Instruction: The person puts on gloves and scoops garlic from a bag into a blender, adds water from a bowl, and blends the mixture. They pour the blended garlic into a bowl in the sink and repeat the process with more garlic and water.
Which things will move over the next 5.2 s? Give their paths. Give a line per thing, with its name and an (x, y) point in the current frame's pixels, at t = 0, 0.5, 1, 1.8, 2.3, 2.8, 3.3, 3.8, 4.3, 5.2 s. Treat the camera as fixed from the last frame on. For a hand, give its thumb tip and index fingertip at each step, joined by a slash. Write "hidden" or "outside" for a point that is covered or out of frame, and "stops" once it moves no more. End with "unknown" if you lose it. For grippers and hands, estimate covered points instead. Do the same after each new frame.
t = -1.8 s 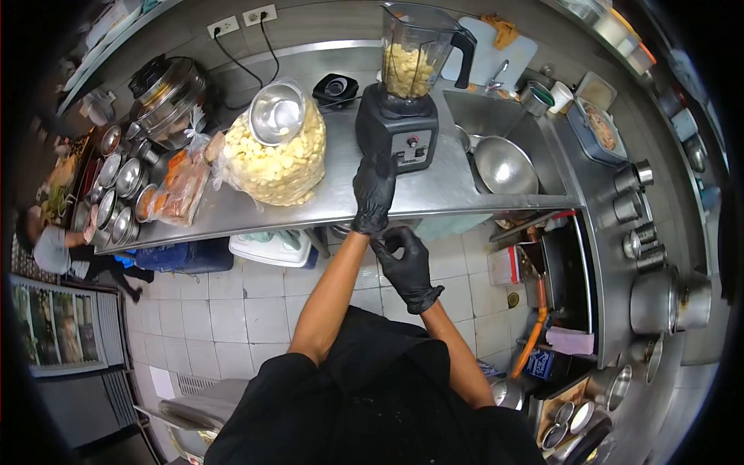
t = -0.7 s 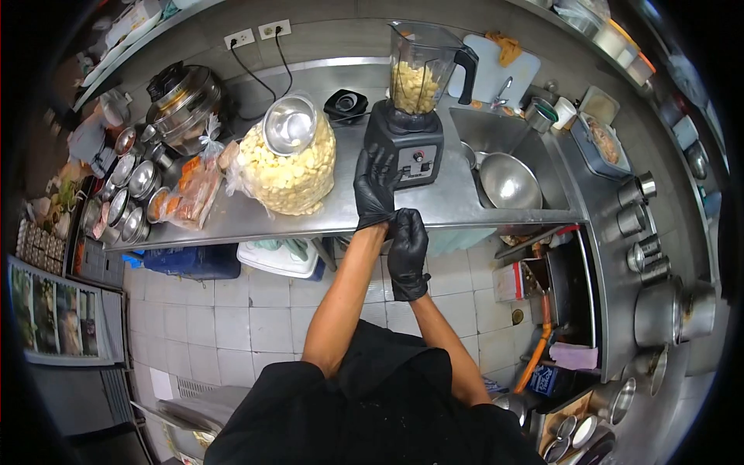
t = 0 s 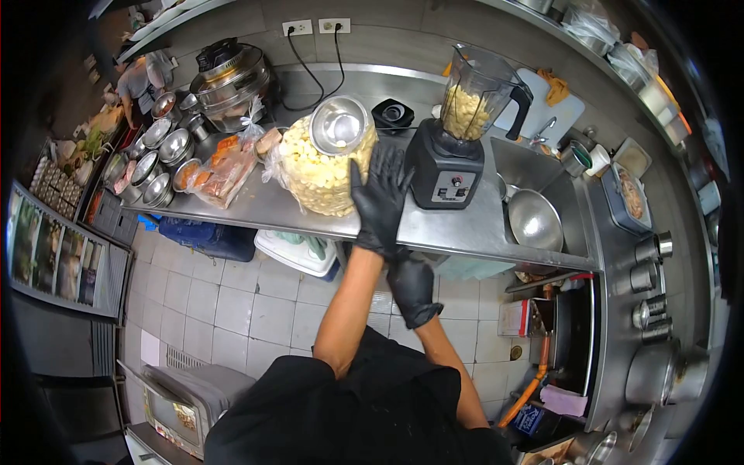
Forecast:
small steel bowl: (338, 126) (338, 123) (362, 127) (345, 133) (351, 145) (352, 150) (355, 147) (384, 115) (504, 54) (343, 116)
plastic bag of peeled garlic: (324, 170) (324, 170) (329, 167) (325, 161) (328, 161) (337, 161) (324, 162) stops
left hand: (355, 160)/(383, 141) (240, 136)/(249, 126) (287, 136)/(279, 135) (258, 130)/(266, 126) (287, 135)/(273, 128) (284, 130)/(278, 124) (338, 127)/(322, 102) (382, 82)/(362, 57) (521, 43)/(502, 19) (290, 187)/(274, 188)
right hand: (395, 259)/(395, 255) (322, 151)/(324, 141) (355, 118)/(355, 94) (357, 119)/(349, 97) (348, 140)/(339, 111) (349, 137)/(346, 138) (356, 140)/(353, 138) (382, 96)/(380, 96) (525, 48)/(523, 40) (389, 101)/(360, 73)

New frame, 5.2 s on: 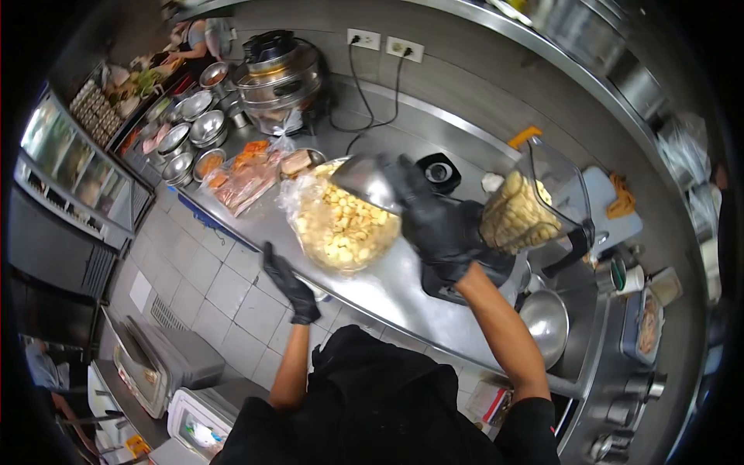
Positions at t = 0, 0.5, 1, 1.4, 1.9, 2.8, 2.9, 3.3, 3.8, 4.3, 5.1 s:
small steel bowl: (366, 184) (346, 193) (359, 188) (380, 184) (585, 141) (337, 209) (330, 206) hidden hidden hidden (345, 205)
steel pot: hidden hidden hidden hidden hidden (537, 274) (537, 274) (508, 274) (519, 273) (562, 266) (643, 258)
left hand: (282, 254)/(268, 244) (349, 212)/(317, 199) (333, 210)/(322, 185) (385, 187)/(383, 159) (600, 155)/(601, 125) (323, 172)/(327, 167) (319, 172)/(320, 167) (367, 198)/(357, 191) (435, 283)/(422, 279) (533, 293)/(527, 295) (624, 263)/(620, 259)
right hand: (414, 206)/(384, 163) (370, 203)/(363, 177) (391, 192)/(391, 197) (401, 194)/(411, 174) (613, 166)/(611, 160) (538, 331)/(525, 308) (546, 307)/(537, 305) (503, 285)/(498, 289) (511, 285)/(512, 284) (558, 288)/(560, 290) (670, 284)/(666, 280)

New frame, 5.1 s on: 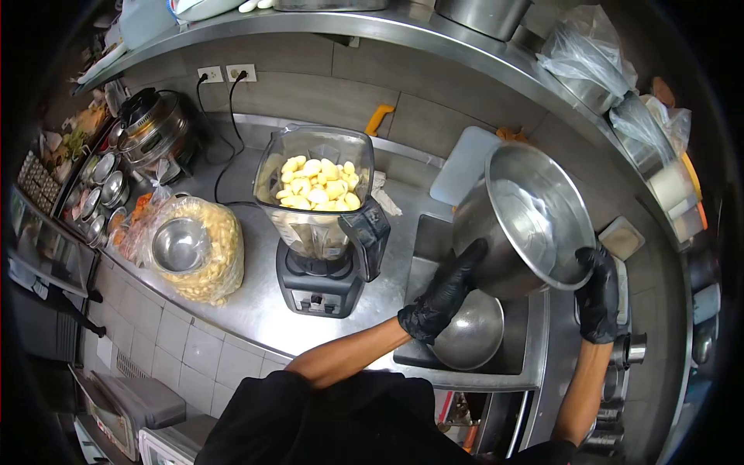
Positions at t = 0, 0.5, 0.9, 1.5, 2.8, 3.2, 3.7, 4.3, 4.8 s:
steel pot: (523, 223) (495, 171) (463, 154) (468, 157) (478, 156) (474, 155) (467, 154) (446, 150) (465, 176)
left hand: (477, 242)/(487, 233) (417, 195)/(446, 178) (376, 190)/(416, 170) (381, 194)/(424, 175) (399, 201)/(452, 186) (406, 206)/(454, 189) (404, 202)/(445, 196) (385, 208)/(445, 191) (405, 230)/(427, 214)
right hand: (591, 251)/(583, 245) (610, 176)/(592, 171) (590, 134)/(572, 137) (596, 126)/(578, 128) (599, 107)/(581, 107) (586, 86)/(571, 98) (573, 72)/(564, 90) (547, 74)/(534, 89) (540, 183)/(533, 188)

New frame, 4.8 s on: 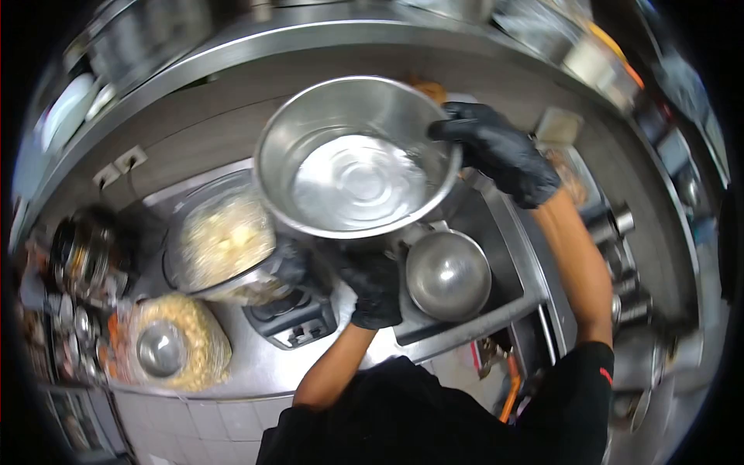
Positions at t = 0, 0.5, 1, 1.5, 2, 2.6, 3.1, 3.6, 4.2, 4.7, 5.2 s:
steel pot: (358, 160) (400, 213) (386, 238) (387, 245) stops
black blender lid: (225, 237) (225, 237) (225, 237) (225, 237) (228, 235) (230, 232) (206, 222) (133, 228) (120, 331) (116, 321) (119, 248)
chrome faucet: hidden (424, 157) (424, 157) (430, 158) (423, 159) (413, 163) (399, 169) (399, 169) (425, 163) stops
left hand: (331, 240)/(347, 209) (359, 231)/(356, 227) (385, 262)/(383, 254) (386, 298)/(387, 291) (240, 344)/(249, 342) (237, 230)/(225, 217) (205, 210)/(213, 207) (105, 257)/(113, 251) (108, 361)/(109, 348) (111, 359)/(110, 339) (86, 283)/(86, 260)
right hand: (440, 127)/(435, 135) (416, 231)/(416, 225) (386, 254)/(389, 252) (437, 165)/(437, 157) (422, 183)/(425, 175) (369, 316)/(367, 310) (266, 361)/(265, 350) (450, 244)/(440, 232) (431, 184)/(437, 166) (406, 202)/(416, 165) (158, 319)/(43, 213)

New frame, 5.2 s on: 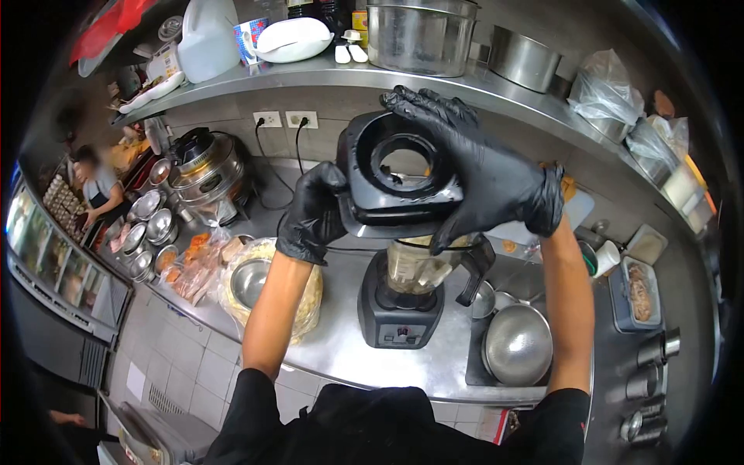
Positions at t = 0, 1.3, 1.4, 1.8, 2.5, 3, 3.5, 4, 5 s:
black blender lid: (401, 172) (436, 195) (435, 195) (433, 198) (437, 203) (437, 203) (439, 211) (438, 218) (433, 225)
round blender lid cap: hidden (318, 164) (327, 160) (393, 130) (449, 136) (448, 188) hidden hidden hidden
left hand: (328, 173)/(355, 158) (297, 130)/(327, 149) (304, 125)/(335, 141) (389, 103)/(397, 101) (469, 163)/(466, 130) (466, 168)/(481, 133) (473, 189)/(478, 169) (449, 237)/(489, 180) (462, 245)/(480, 196)
right hand: (434, 235)/(405, 96) (460, 221)/(430, 142) (459, 225)/(428, 147) (453, 236)/(427, 155) (483, 161)/(483, 136) (549, 221)/(545, 202) (515, 292)/(511, 278) (421, 354)/(433, 344) (413, 337)/(406, 338)

